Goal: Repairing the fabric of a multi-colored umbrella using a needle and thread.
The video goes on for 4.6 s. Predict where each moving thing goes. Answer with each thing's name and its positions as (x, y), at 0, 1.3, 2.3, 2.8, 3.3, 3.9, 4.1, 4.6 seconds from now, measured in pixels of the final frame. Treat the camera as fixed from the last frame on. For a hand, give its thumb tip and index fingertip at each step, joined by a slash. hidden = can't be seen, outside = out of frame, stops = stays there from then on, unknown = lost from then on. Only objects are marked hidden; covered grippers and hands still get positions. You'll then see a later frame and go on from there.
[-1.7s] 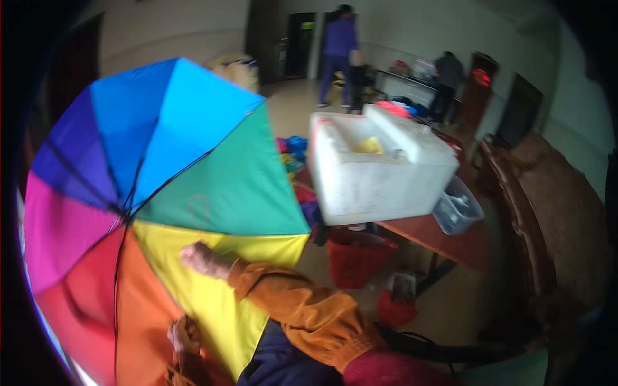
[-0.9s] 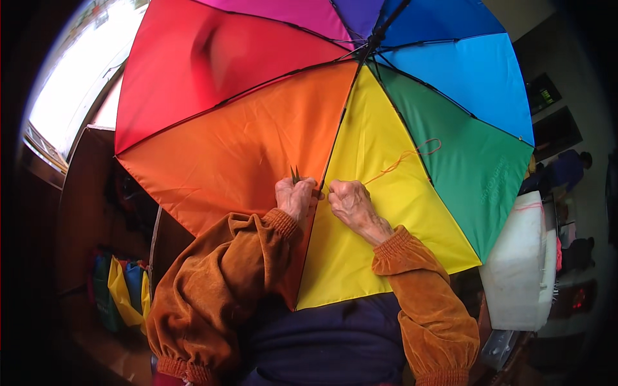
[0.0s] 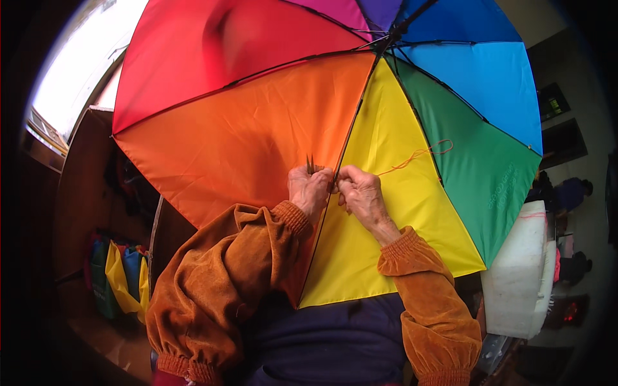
rainbow umbrella: (348, 96) (342, 101) (360, 93) (346, 97) (351, 97) (350, 99) stops
needle with orange thread: (337, 180) (343, 180) (463, 172) (450, 182) (335, 185) (334, 179) stops
left hand: (327, 172)/(329, 179) (323, 170)/(325, 177) (326, 179)/(322, 180) (321, 183)/(321, 189) (316, 173)/(317, 176) (328, 170)/(327, 176) (323, 168)/(323, 173) (319, 170)/(318, 174)
right hand: (343, 181)/(337, 183) (349, 177)/(350, 182) (485, 170)/(490, 167) (469, 174)/(465, 171) (345, 188)/(353, 195) (340, 178)/(336, 179) (340, 168)/(340, 177) (337, 167)/(346, 185)

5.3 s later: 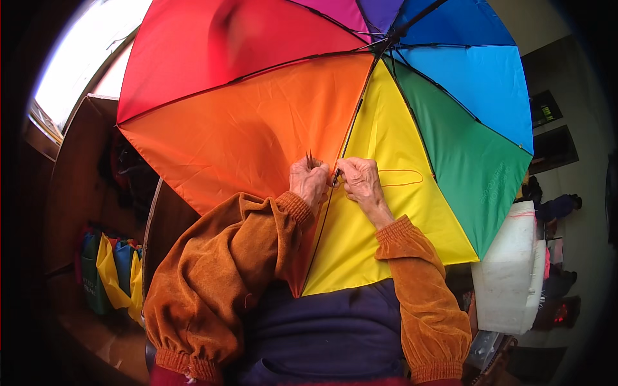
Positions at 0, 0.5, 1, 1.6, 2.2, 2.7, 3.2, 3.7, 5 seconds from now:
rainbow umbrella: (350, 96) (375, 81) (374, 83) (369, 82) (351, 97) (355, 89) (359, 88) (359, 86) (376, 90)
needle with orange thread: (337, 170) (328, 165) (344, 159) (519, 204) (328, 180) (330, 177) (428, 128) (491, 117) (503, 180)
small black thread snips: (310, 160) (297, 161) (285, 157) (298, 162) (297, 161) (304, 161) (310, 164) (323, 162) hidden
left hand: (326, 164)/(324, 167) (319, 165)/(314, 170) (331, 170)/(329, 173) (315, 178)/(311, 183) (315, 168)/(317, 174) (323, 166)/(321, 170) (326, 172)/(322, 162) (338, 164)/(334, 165) (322, 173)/(317, 172)
right hand: (341, 160)/(352, 180) (328, 174)/(326, 173) (368, 172)/(371, 176) (540, 203)/(534, 198) (337, 186)/(342, 191) (337, 179)/(339, 180) (447, 110)/(444, 118) (513, 111)/(510, 109) (525, 175)/(523, 180)

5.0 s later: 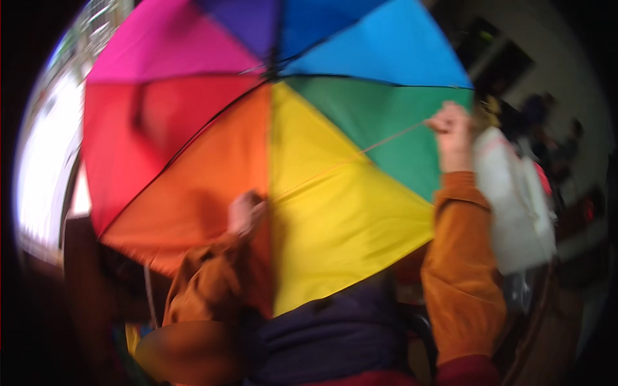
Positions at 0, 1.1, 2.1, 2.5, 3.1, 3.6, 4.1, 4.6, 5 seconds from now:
rainbow umbrella: (272, 111) (275, 88) (267, 85) (271, 88) (277, 86) (269, 85) (266, 83) (264, 84) (266, 116)
needle with orange thread: (428, 122) (467, 82) (250, 188) (254, 179) (385, 61) (394, 54) (400, 61) (440, 41) (441, 28)
small black thread snips: hidden (238, 203) (225, 193) (222, 192) (241, 197) (244, 202) (251, 200) (257, 199) (263, 197)
left hand: (261, 203)/(258, 204) (250, 201)/(248, 203) (242, 188)/(240, 193) (236, 189)/(236, 193) (251, 202)/(250, 204) (252, 205)/(250, 206) (254, 202)/(251, 207) (258, 208)/(256, 207) (269, 201)/(266, 196)
right hand: (448, 103)/(449, 109) (489, 61)/(486, 70) (258, 198)/(258, 196) (257, 179)/(260, 182) (414, 41)/(409, 45) (426, 31)/(419, 34) (430, 34)/(424, 40) (470, 21)/(468, 26) (475, 8)/(480, 16)

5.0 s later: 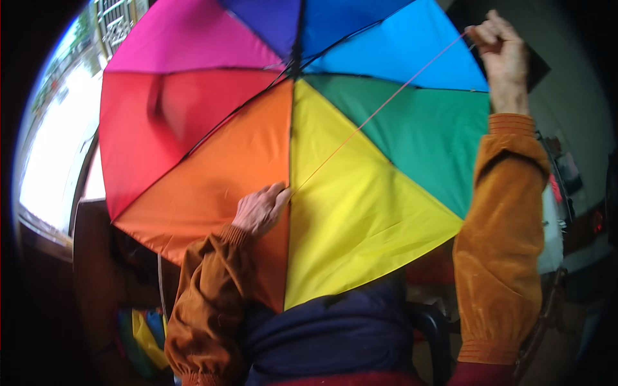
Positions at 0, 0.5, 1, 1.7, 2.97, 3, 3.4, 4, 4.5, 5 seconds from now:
rainbow umbrella: (292, 111) (276, 118) (276, 118) (260, 97) (247, 110) (247, 110) (250, 112) (265, 102) (254, 100) (247, 106)
needle with orange thread: (466, 34) (472, 32) (458, 84) (293, 136) (298, 134) (297, 134) (290, 130) (491, 135) (307, 131) (295, 139)
small black thread snips: (283, 191) (279, 205) (277, 178) (270, 136) (264, 135) (264, 136) (273, 135) (271, 127) (267, 136) (264, 136)
left hand: (289, 196)/(286, 190) (278, 209)/(277, 207) (283, 175)/(280, 187) (281, 136)/(283, 142) (274, 128)/(276, 134) (275, 128)/(276, 134) (283, 129)/(283, 136) (284, 124)/(281, 133) (280, 134)/(280, 142) (278, 133)/(279, 140)
right hand: (499, 16)/(504, 25) (492, 17)/(493, 20) (466, 54)/(463, 59) (299, 136)/(301, 140) (305, 122)/(305, 124) (304, 122)/(304, 125) (296, 131)/(294, 129) (502, 129)/(500, 128) (312, 130)/(314, 133) (300, 141)/(301, 144)

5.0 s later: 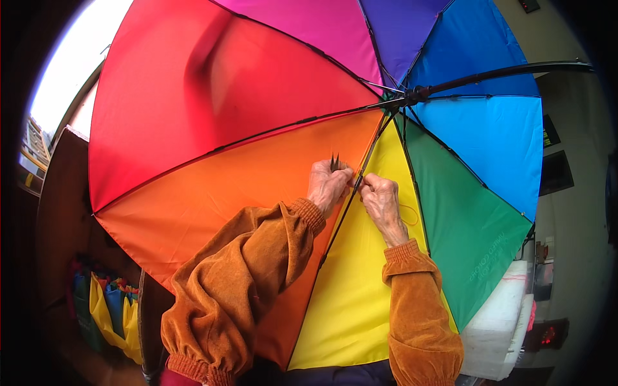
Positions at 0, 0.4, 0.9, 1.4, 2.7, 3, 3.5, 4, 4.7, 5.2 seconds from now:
needle with orange thread: (361, 180) (360, 174) (358, 171) (360, 171) (385, 182) (361, 176) (363, 168) (377, 147) (454, 186) (360, 172)
small black thread snips: (334, 163) (333, 161) (324, 157) (328, 160) (335, 167) (335, 167) (338, 170) (332, 170) (333, 149) (336, 155)
left hand: (350, 168)/(349, 178) (351, 166)/(350, 172) (341, 155)/(340, 162) (346, 162)/(344, 167) (352, 169)/(346, 175) (350, 169)/(346, 175) (351, 173)/(347, 176) (355, 176)/(347, 179) (354, 156)/(353, 156) (353, 165)/(349, 170)
right hand: (365, 186)/(364, 189) (365, 175)/(365, 182) (368, 174)/(363, 169) (369, 173)/(365, 172) (394, 185)/(390, 188) (368, 184)/(365, 185) (370, 173)/(369, 164) (406, 137)/(403, 144) (478, 163)/(474, 164) (368, 174)/(370, 178)

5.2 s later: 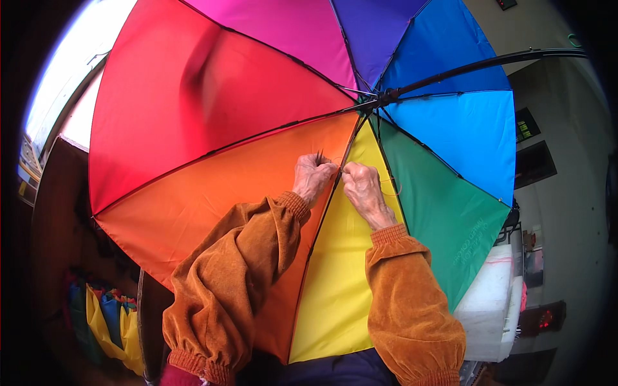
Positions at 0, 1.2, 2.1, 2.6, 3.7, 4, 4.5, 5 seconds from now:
needle with orange thread: (342, 172) (484, 194) (527, 163) (344, 174) (354, 165) (503, 207) (356, 171) (342, 159)
small black thread snips: (319, 158) (324, 155) (343, 160) (320, 156) (320, 160) (322, 158) (325, 163) (328, 169)
left hand: (335, 166)/(331, 171) (334, 156)/(330, 161) (343, 166)/(343, 164) (336, 164)/(334, 172) (341, 167)/(339, 172) (337, 167)/(336, 172) (329, 153)/(324, 168) (334, 169)/(331, 169)
right hand: (349, 173)/(351, 177) (500, 182)/(499, 191) (544, 156)/(543, 156) (357, 176)/(361, 182) (379, 156)/(376, 157) (507, 202)/(509, 211) (356, 177)/(356, 170) (345, 151)/(346, 161)

